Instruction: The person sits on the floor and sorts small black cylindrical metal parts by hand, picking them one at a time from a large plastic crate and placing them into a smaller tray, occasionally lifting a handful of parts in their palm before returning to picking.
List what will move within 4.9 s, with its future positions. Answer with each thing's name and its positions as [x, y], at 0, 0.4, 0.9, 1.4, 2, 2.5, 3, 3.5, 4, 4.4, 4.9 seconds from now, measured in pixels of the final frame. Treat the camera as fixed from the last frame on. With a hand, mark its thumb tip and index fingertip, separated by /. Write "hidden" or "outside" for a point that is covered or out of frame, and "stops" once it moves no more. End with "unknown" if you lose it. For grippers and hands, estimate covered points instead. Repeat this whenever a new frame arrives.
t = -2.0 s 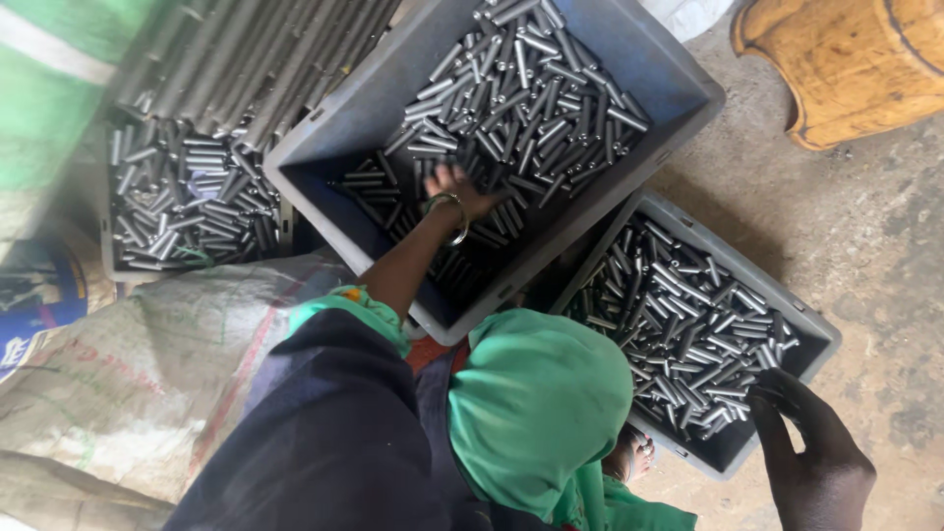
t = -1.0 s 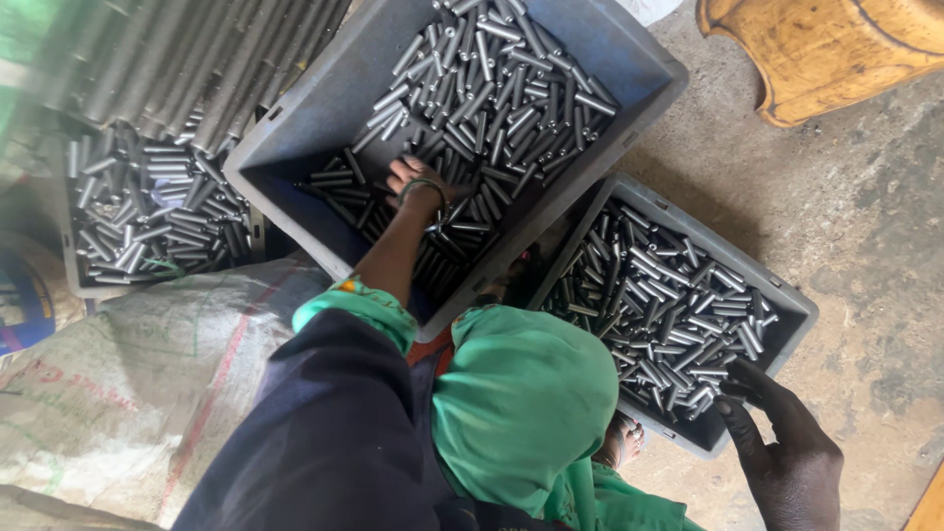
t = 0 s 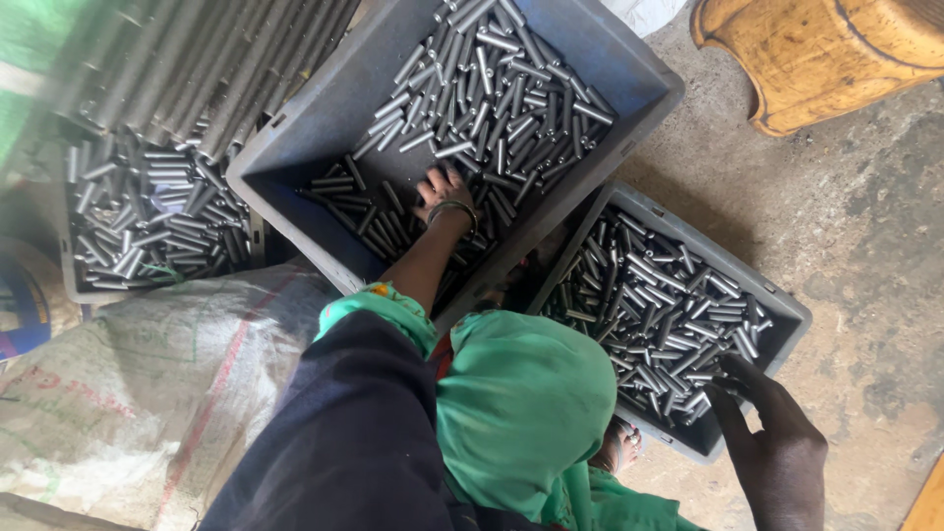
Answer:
first bundle of short metal tubes: hidden hidden [444, 179] [459, 142] [734, 412] [699, 434] [711, 413] [712, 397] [728, 399] [789, 474] [742, 451]
left hand: [485, 217]/[445, 161] [465, 206]/[443, 166] [454, 192]/[453, 171] [489, 157]/[498, 155] [746, 450]/[760, 432] [722, 444]/[735, 422] [741, 429]/[745, 412] [749, 388]/[726, 368] [765, 434]/[711, 369] [715, 310]/[762, 354] [702, 314]/[779, 350]
right hand: [715, 393]/[731, 356] [719, 394]/[737, 359] [711, 392]/[731, 358] [688, 383]/[708, 348] [677, 457]/[804, 386] [663, 447]/[753, 414] [662, 433]/[782, 394] [771, 447]/[763, 385] [734, 402]/[699, 360] [746, 448]/[803, 445] [705, 405]/[810, 452]

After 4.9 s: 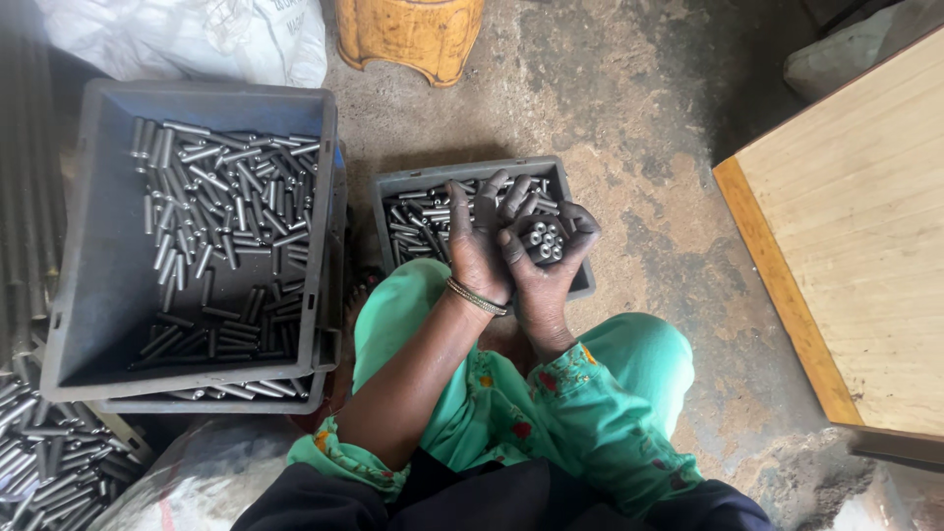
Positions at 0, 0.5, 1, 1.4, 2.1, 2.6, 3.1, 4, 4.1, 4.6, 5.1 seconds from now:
first bundle of short metal tubes: [543, 242] [882, 288] outside outside outside outside outside [751, 261] [709, 243] [520, 277] hidden
left hand: [448, 189]/[508, 173] [419, 171]/[453, 172] [396, 166]/[411, 176] [396, 165]/[409, 175] [397, 165]/[405, 169] [397, 165]/[404, 168] [399, 165]/[405, 168] [425, 170]/[424, 170] [425, 169]/[421, 167] [412, 165]/[410, 162] [320, 178]/[303, 166]
right hand: [503, 238]/[567, 208] [817, 203]/[893, 211] outside outside outside outside outside [792, 196]/[787, 201] [742, 195]/[751, 196] [508, 256]/[516, 250] [527, 236]/[529, 202]

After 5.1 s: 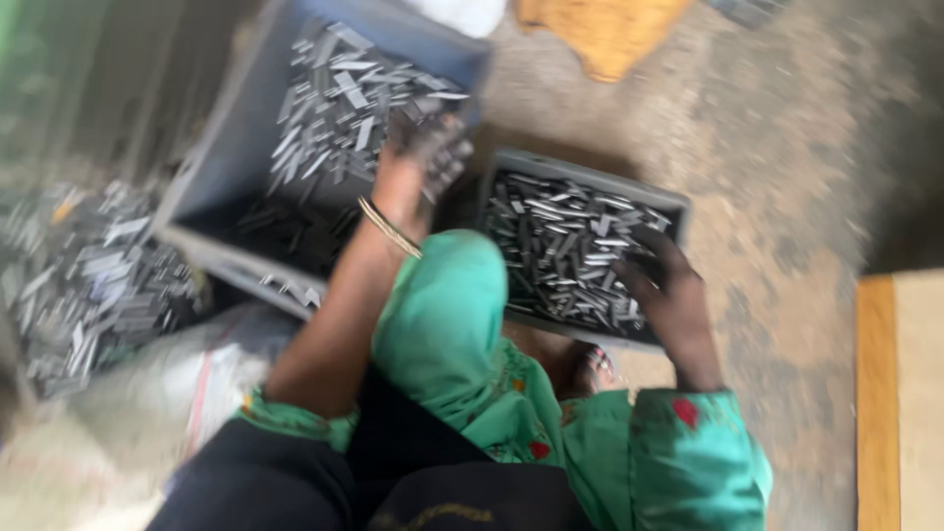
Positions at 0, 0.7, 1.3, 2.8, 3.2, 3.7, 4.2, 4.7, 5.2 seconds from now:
second bundle of short metal tubes: hidden hidden hidden hidden hidden [396, 245] [320, 184] [522, 172] [628, 235]
left hand: [448, 134]/[436, 115] [363, 251]/[328, 234] [395, 268]/[411, 226] [379, 274]/[398, 222] [389, 252]/[411, 225] [381, 260]/[390, 252] [318, 160]/[322, 157] [533, 152]/[545, 149] [646, 216]/[650, 217]
right hand: [621, 272]/[639, 239] [623, 260]/[626, 219] [619, 274]/[620, 233] [607, 290]/[607, 242] [608, 285]/[606, 241] [603, 283]/[602, 239] [600, 271]/[601, 233] [574, 221]/[577, 197] [704, 297]/[715, 302]

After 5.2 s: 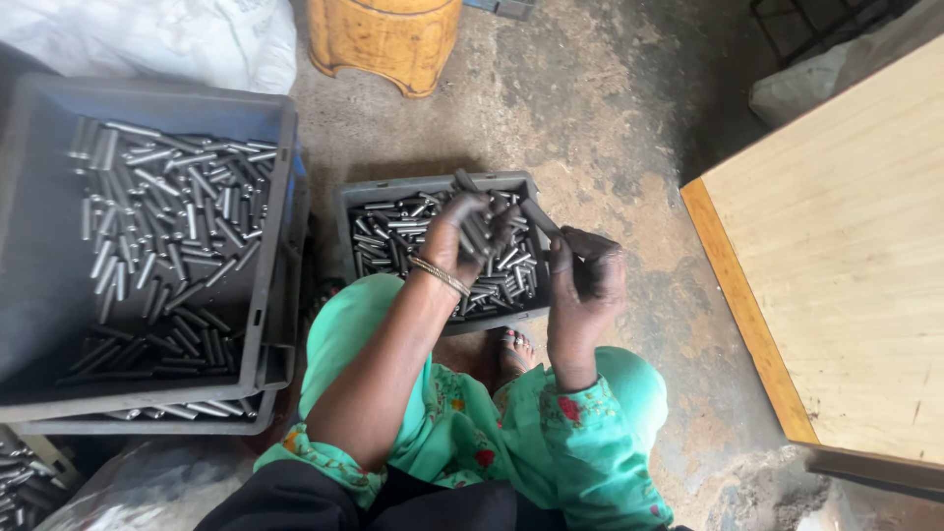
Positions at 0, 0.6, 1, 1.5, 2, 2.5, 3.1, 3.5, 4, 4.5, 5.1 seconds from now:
second bundle of short metal tubes: [476, 218] [490, 222] [424, 182] [400, 195] [415, 205] [402, 203] [439, 218] [478, 238] [469, 273] [456, 270] [440, 267]
short dark metal tube: [541, 220] [518, 230] hidden hidden hidden [577, 186] [633, 225] hidden hidden hidden hidden
left hand: [483, 197]/[488, 197] [508, 197]/[505, 200] [431, 144]/[434, 156] [400, 159]/[407, 169] [412, 168]/[415, 175] [406, 167]/[406, 173] [449, 186]/[447, 186] [494, 222]/[492, 217] [479, 273]/[487, 251] [430, 277]/[430, 265] [439, 223]/[444, 240]
right hand: [551, 245]/[561, 246] [505, 239]/[513, 221] [493, 224]/[496, 220] [419, 272]/[424, 248] [434, 262]/[439, 253] [546, 178]/[563, 152] [607, 243]/[625, 224] [480, 304]/[510, 202] [459, 304]/[484, 231] [452, 250]/[466, 262] [456, 256]/[450, 246]

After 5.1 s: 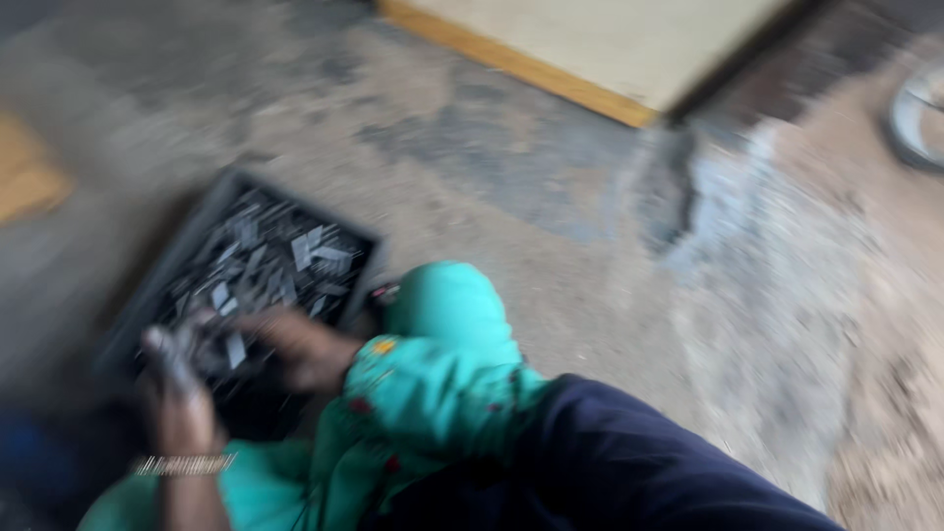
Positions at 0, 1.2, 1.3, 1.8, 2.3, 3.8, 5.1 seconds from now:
second bundle of short metal tubes: [218, 347] [145, 278] [241, 212] [365, 180] [331, 203] [339, 168] hidden
short dark metal tube: [253, 157] [253, 157] [253, 157] [253, 157] [253, 157] hidden [305, 143]
left hand: [149, 331]/[202, 316] outside/[21, 339] outside/[10, 346] outside/[33, 334] [2, 373]/[29, 338] [23, 356]/[25, 332] outside
right hand: [216, 324]/[203, 321] [47, 242]/[39, 243] [116, 163]/[22, 213] [168, 73]/[308, 114] [158, 83]/[359, 112] [302, 74]/[298, 87] [269, 168]/[282, 111]

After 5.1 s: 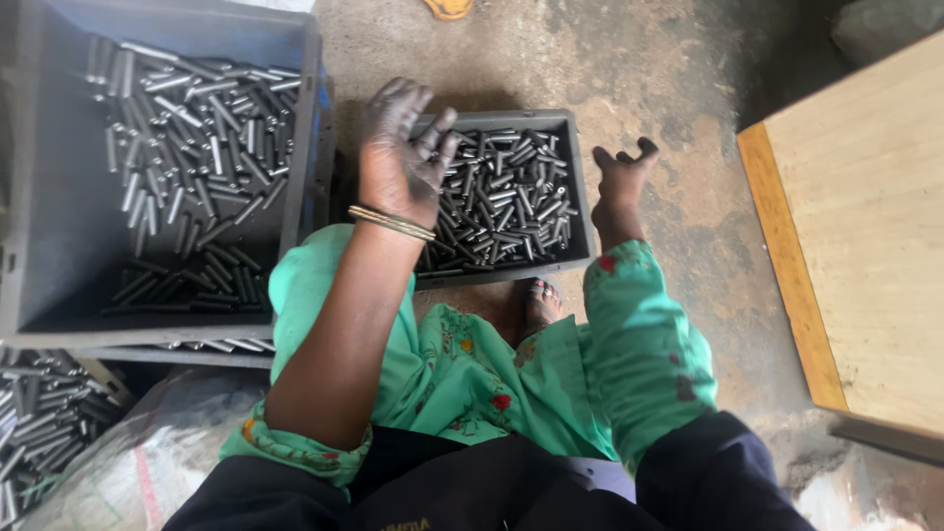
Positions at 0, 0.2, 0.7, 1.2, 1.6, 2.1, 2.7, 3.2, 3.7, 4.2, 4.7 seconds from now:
short dark metal tube: [612, 156] [597, 156] [549, 156] [547, 156] [546, 155] [545, 154] [545, 161] [547, 161] [554, 163] hidden hidden
third bundle of short metal tubes: hidden hidden hidden hidden hidden hidden hidden hidden [231, 233] [207, 210] [125, 144]
left hand: [406, 96]/[404, 86] [444, 98]/[424, 74] [212, 147]/[147, 136] [233, 74]/[133, 34] [255, 125]/[215, 106] [296, 267]/[255, 237] [293, 232]/[225, 229] [268, 245]/[227, 226] [254, 219]/[236, 231] [171, 180]/[176, 172] [149, 131]/[134, 140]
right hand: [592, 149]/[641, 130] [539, 149]/[546, 124] [550, 170]/[551, 145] [557, 182]/[558, 164] [569, 196]/[570, 177] [551, 168]/[551, 148] [548, 167]/[550, 152] [550, 169]/[550, 149] [552, 169]/[553, 146] [526, 175]/[525, 154] [436, 183]/[429, 151]

